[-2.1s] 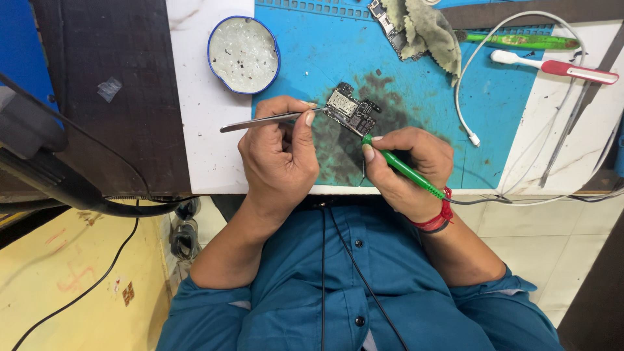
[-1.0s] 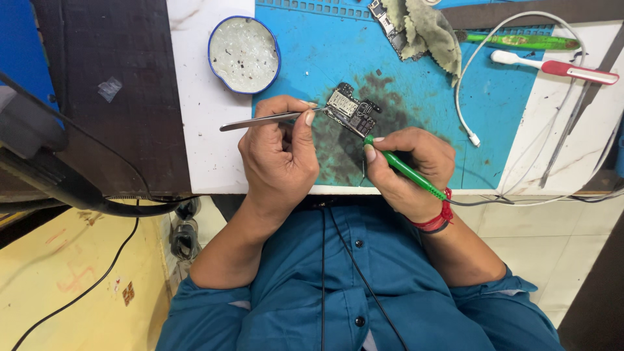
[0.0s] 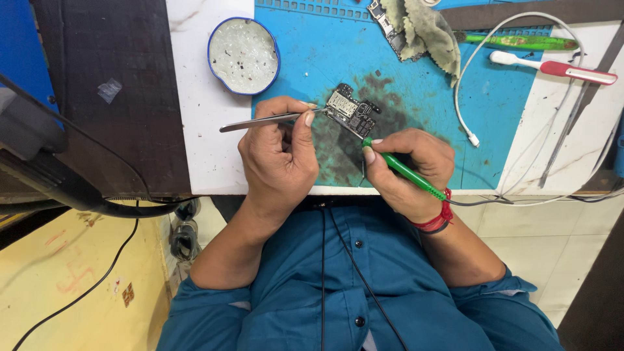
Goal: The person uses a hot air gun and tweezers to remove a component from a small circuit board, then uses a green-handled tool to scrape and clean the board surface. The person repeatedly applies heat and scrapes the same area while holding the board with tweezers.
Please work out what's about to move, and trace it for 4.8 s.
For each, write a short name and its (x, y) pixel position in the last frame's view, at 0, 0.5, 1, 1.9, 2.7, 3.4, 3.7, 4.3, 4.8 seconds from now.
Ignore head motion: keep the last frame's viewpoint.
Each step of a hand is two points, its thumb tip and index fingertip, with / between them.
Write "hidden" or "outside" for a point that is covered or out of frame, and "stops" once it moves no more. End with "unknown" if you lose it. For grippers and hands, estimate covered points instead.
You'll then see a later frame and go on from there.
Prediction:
metal tweezers: (272, 120) (272, 120) (272, 120) (272, 120) (268, 118) (259, 120) (265, 118) (272, 116) (275, 118)
green-handled soldering iron: (388, 159) (388, 159) (389, 159) (388, 157) (396, 155) (385, 135) (435, 61) (420, 37) (458, 63)
left hand: (307, 113)/(300, 107) (307, 113)/(300, 107) (307, 112)/(300, 108) (308, 112)/(299, 107) (305, 113)/(297, 106) (295, 116)/(286, 105) (302, 115)/(295, 104) (309, 114)/(299, 103) (311, 116)/(303, 105)
right hand: (369, 150)/(378, 146) (370, 150)/(378, 146) (370, 150)/(378, 146) (369, 150)/(376, 145) (381, 146)/(386, 139) (352, 143)/(383, 102) (427, 45)/(432, 34) (400, 6)/(411, 3) (472, 45)/(456, 42)

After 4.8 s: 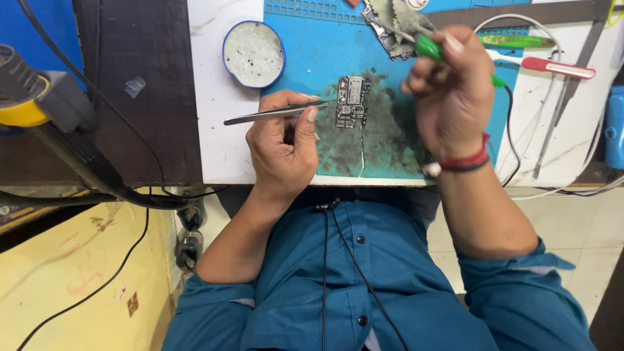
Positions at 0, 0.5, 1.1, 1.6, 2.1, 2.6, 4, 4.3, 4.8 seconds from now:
metal tweezers: (279, 111) (276, 116) (284, 116) (290, 119) (293, 119) (293, 119) (268, 120) (270, 118) (277, 114)
green-handled soldering iron: (444, 56) (448, 94) (402, 129) (397, 126) (395, 127) (395, 127) (372, 115) (401, 112) (394, 156)
left hand: (312, 109)/(304, 99) (310, 111)/(302, 102) (316, 110)/(311, 104) (320, 111)/(315, 103) (320, 110)/(316, 104) (321, 110)/(317, 104) (303, 114)/(296, 102) (305, 111)/(298, 102) (309, 108)/(304, 104)
right hand: (454, 38)/(441, 37) (468, 84)/(450, 92) (391, 121)/(400, 116) (386, 121)/(395, 114) (385, 122)/(393, 116) (384, 122)/(392, 116) (368, 128)/(356, 94) (389, 122)/(388, 91) (379, 145)/(389, 143)

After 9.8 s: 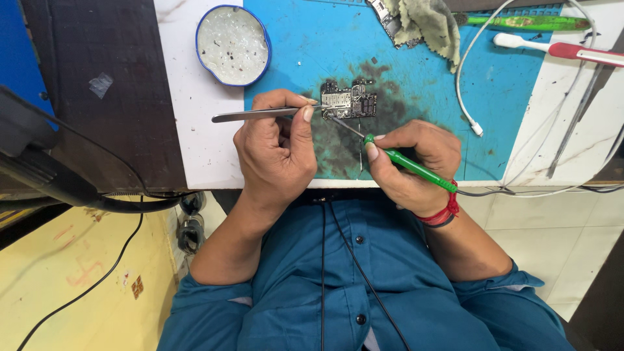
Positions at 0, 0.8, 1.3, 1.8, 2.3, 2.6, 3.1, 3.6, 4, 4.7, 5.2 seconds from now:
green-handled soldering iron: (391, 154) (393, 154) (411, 145) (379, 116) (406, 120) (404, 153) (396, 157) stops
small black circuit board with silver shield: (348, 101) (348, 101) (348, 101) (346, 97) (339, 87) stops
right hand: (374, 146)/(382, 144) (375, 143)/(384, 143) (389, 136)/(392, 126) (366, 127)/(359, 93) (396, 125)/(397, 94) (390, 145)/(401, 138) (382, 148)/(391, 144) stops

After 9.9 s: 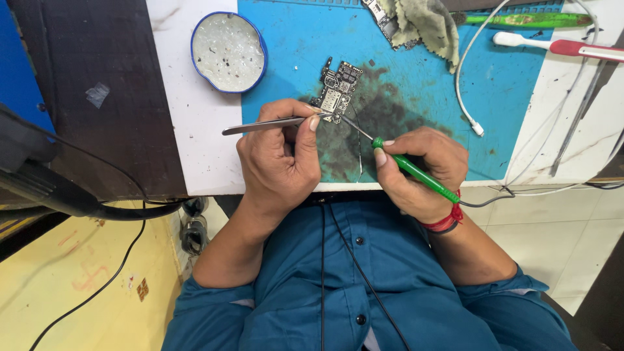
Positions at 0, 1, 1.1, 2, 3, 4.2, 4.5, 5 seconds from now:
metal tweezers: (277, 124) (276, 123) (276, 123) (279, 124) (287, 132) stops
green-handled soldering iron: (397, 158) (398, 157) (400, 158) (374, 107) (412, 152) (408, 150) (407, 151) (413, 153)
right hand: (383, 151)/(391, 147) (383, 149)/(392, 145) (386, 148)/(394, 145) (338, 136)/(355, 84) (396, 140)/(410, 137) (390, 141)/(399, 138) (389, 142)/(398, 139) (397, 141)/(405, 137)

